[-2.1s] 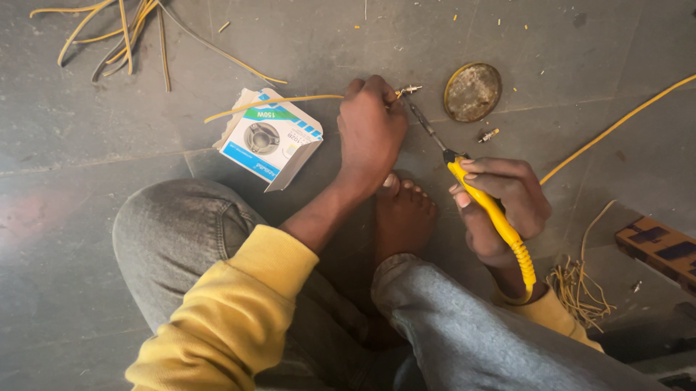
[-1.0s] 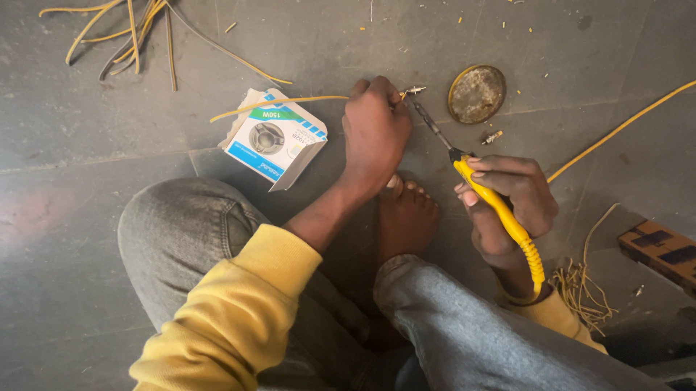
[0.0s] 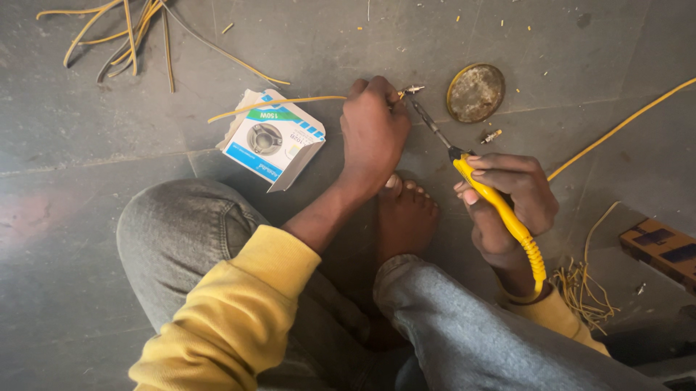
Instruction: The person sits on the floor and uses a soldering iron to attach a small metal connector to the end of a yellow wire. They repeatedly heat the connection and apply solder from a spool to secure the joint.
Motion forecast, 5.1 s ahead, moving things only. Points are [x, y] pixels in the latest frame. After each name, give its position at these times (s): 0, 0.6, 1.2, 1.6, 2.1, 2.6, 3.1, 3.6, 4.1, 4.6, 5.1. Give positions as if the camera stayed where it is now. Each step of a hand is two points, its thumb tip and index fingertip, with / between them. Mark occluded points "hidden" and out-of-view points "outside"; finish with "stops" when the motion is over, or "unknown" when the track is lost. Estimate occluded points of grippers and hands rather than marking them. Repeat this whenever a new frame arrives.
yellow soldering iron: [483, 188] [486, 188] [508, 185] [532, 162] [550, 86] [539, 70] [539, 70] [570, 59] [587, 80] stops
yellow wire with metal connector: [327, 98] [326, 96] [326, 97] [327, 96] [327, 95] [325, 92] [324, 97] [325, 101] [338, 116] [455, 187] [463, 171]
left hand: [391, 101]/[390, 98] [391, 100]/[389, 98] [388, 97]/[389, 96] [388, 97]/[389, 96] [389, 96]/[391, 95] [389, 91]/[389, 91] [392, 96]/[390, 95] [394, 102]/[389, 99] [438, 100]/[424, 97] [486, 125]/[485, 119] [472, 124]/[484, 126]
right hand: [469, 182]/[478, 172] [471, 183]/[479, 172] [492, 179]/[504, 165] [511, 149]/[529, 144] [533, 107]/[532, 90] [631, 103]/[638, 76] [523, 117]/[545, 118] [556, 95]/[572, 92] [492, 150]/[502, 134] [451, 164]/[438, 159] [469, 185]/[462, 197]

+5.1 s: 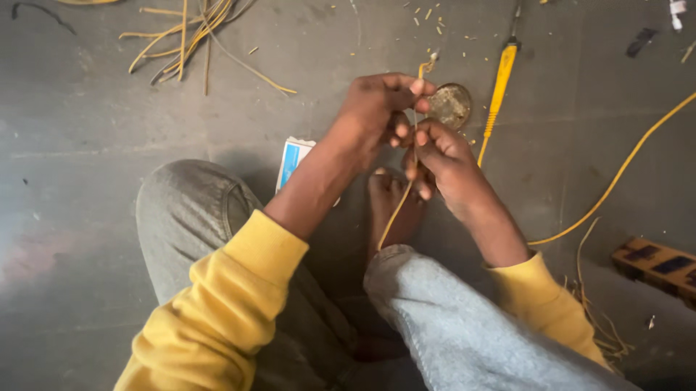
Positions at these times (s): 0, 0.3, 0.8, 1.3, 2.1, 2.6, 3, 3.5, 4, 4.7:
yellow wire with metal connector: [414, 125] [410, 109] [408, 106] [417, 106] [485, 57] [478, 72] [475, 79] [452, 74] [493, 77] [440, 93]
left hand: [416, 85]/[428, 91] [403, 66]/[413, 72] [400, 56]/[406, 62] [407, 44]/[416, 47] [467, 62]/[456, 59] [463, 74]/[455, 68] [459, 94]/[452, 104] [440, 83]/[450, 83] [476, 78]/[469, 85] [451, 46]/[447, 57]
right hand: [418, 134]/[415, 146] [417, 114]/[409, 137] [414, 112]/[408, 135] [426, 118]/[416, 137] [447, 136]/[439, 124] [499, 86]/[502, 87] [499, 91]/[497, 98] [615, 35]/[599, 38] [474, 146]/[463, 137] [426, 156]/[422, 146]

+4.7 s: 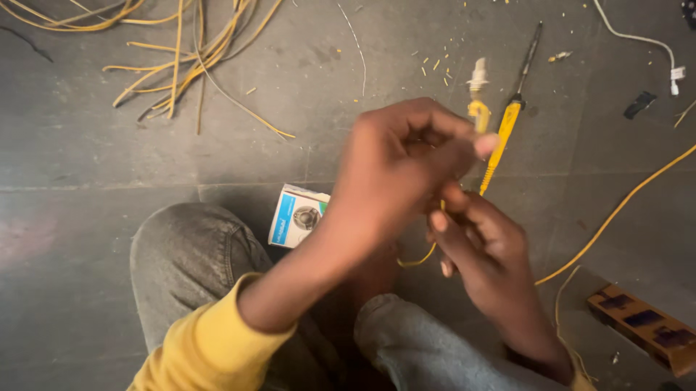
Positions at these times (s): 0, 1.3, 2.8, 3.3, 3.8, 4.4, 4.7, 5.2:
yellow wire with metal connector: [462, 168] [403, 169] hidden hidden hidden hidden hidden hidden
yellow wire piece: hidden hidden outside [366, 122] [443, 227] [405, 182] [424, 183] [450, 131]
round flux tin: [464, 158] [464, 158] [464, 158] [464, 158] [464, 158] [464, 158] [473, 164] [486, 153]
left hand: [487, 140]/[478, 143] [389, 87]/[399, 90] [258, 6]/outside outside [509, 134]/[505, 110] [440, 142]/[442, 130] [454, 160]/[438, 134] [452, 136]/[443, 135]
right hand: [440, 222]/[434, 208] [409, 199]/[411, 199] [463, 202]/[464, 191] [464, 220]/[461, 206] [495, 216]/[495, 204] [484, 195]/[509, 175] [456, 190]/[504, 143] [453, 175]/[531, 126]

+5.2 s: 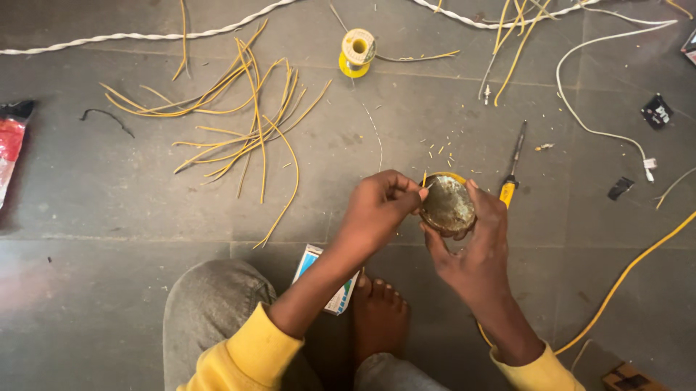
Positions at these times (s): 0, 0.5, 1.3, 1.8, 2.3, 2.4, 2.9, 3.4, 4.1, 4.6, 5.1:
yellow wire piece: [422, 190] [417, 182] [429, 189] [427, 188] [430, 186] [430, 187] [405, 186] [344, 160] [377, 180] [387, 179] [391, 180]
small metal connector: [466, 262] [466, 262] [466, 262] [466, 262] [466, 262] [466, 262] [466, 262] [466, 262] [468, 254] [415, 186] [399, 172]
round flux tin: [447, 203] [442, 204] [459, 202] [454, 207] [450, 207] [450, 208] [438, 217] [403, 241] [401, 222] stops
left hand: [423, 193]/[418, 194] [418, 185]/[415, 186] [422, 197]/[422, 197] [421, 192]/[419, 193] [425, 193]/[425, 191] [424, 193]/[424, 191] [398, 190]/[400, 187] [344, 165]/[337, 159] [373, 182]/[375, 177] [384, 181]/[384, 179] [382, 180]/[388, 176]
right hand: [427, 224]/[473, 181] [425, 226]/[468, 185] [442, 222]/[489, 185] [440, 227]/[481, 193] [435, 227]/[471, 194] [437, 227]/[470, 193] [423, 237]/[450, 199] [397, 269]/[427, 225] [465, 265]/[474, 265] [425, 194]/[429, 182] [412, 179]/[409, 167]

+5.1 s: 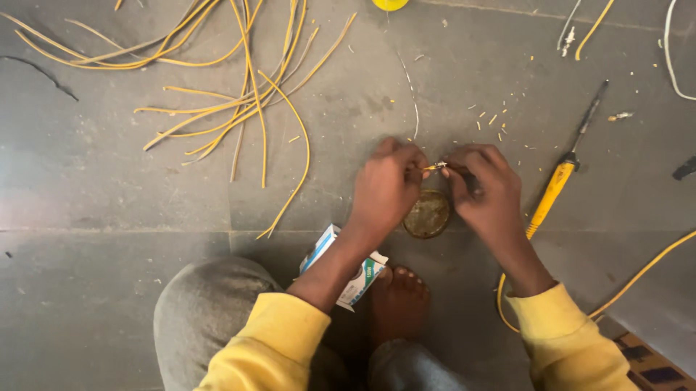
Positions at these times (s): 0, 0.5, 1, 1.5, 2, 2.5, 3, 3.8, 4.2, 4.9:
yellow soldering iron: [554, 188] [554, 188] [554, 188] [554, 188] [554, 188] [562, 186] [671, 156] [577, 142] stops
thin silver solder wire: [410, 85] [410, 85] [410, 85] [438, 79] [428, 87] stops
right hand: [452, 170]/[452, 158] [450, 170]/[452, 161] [469, 138]/[474, 129] [443, 93]/[455, 90] [565, 134]/[571, 139] [559, 186]/[567, 180] outside/[695, 187] [604, 125]/[583, 136] [599, 125]/[582, 134] [596, 124]/[579, 133]

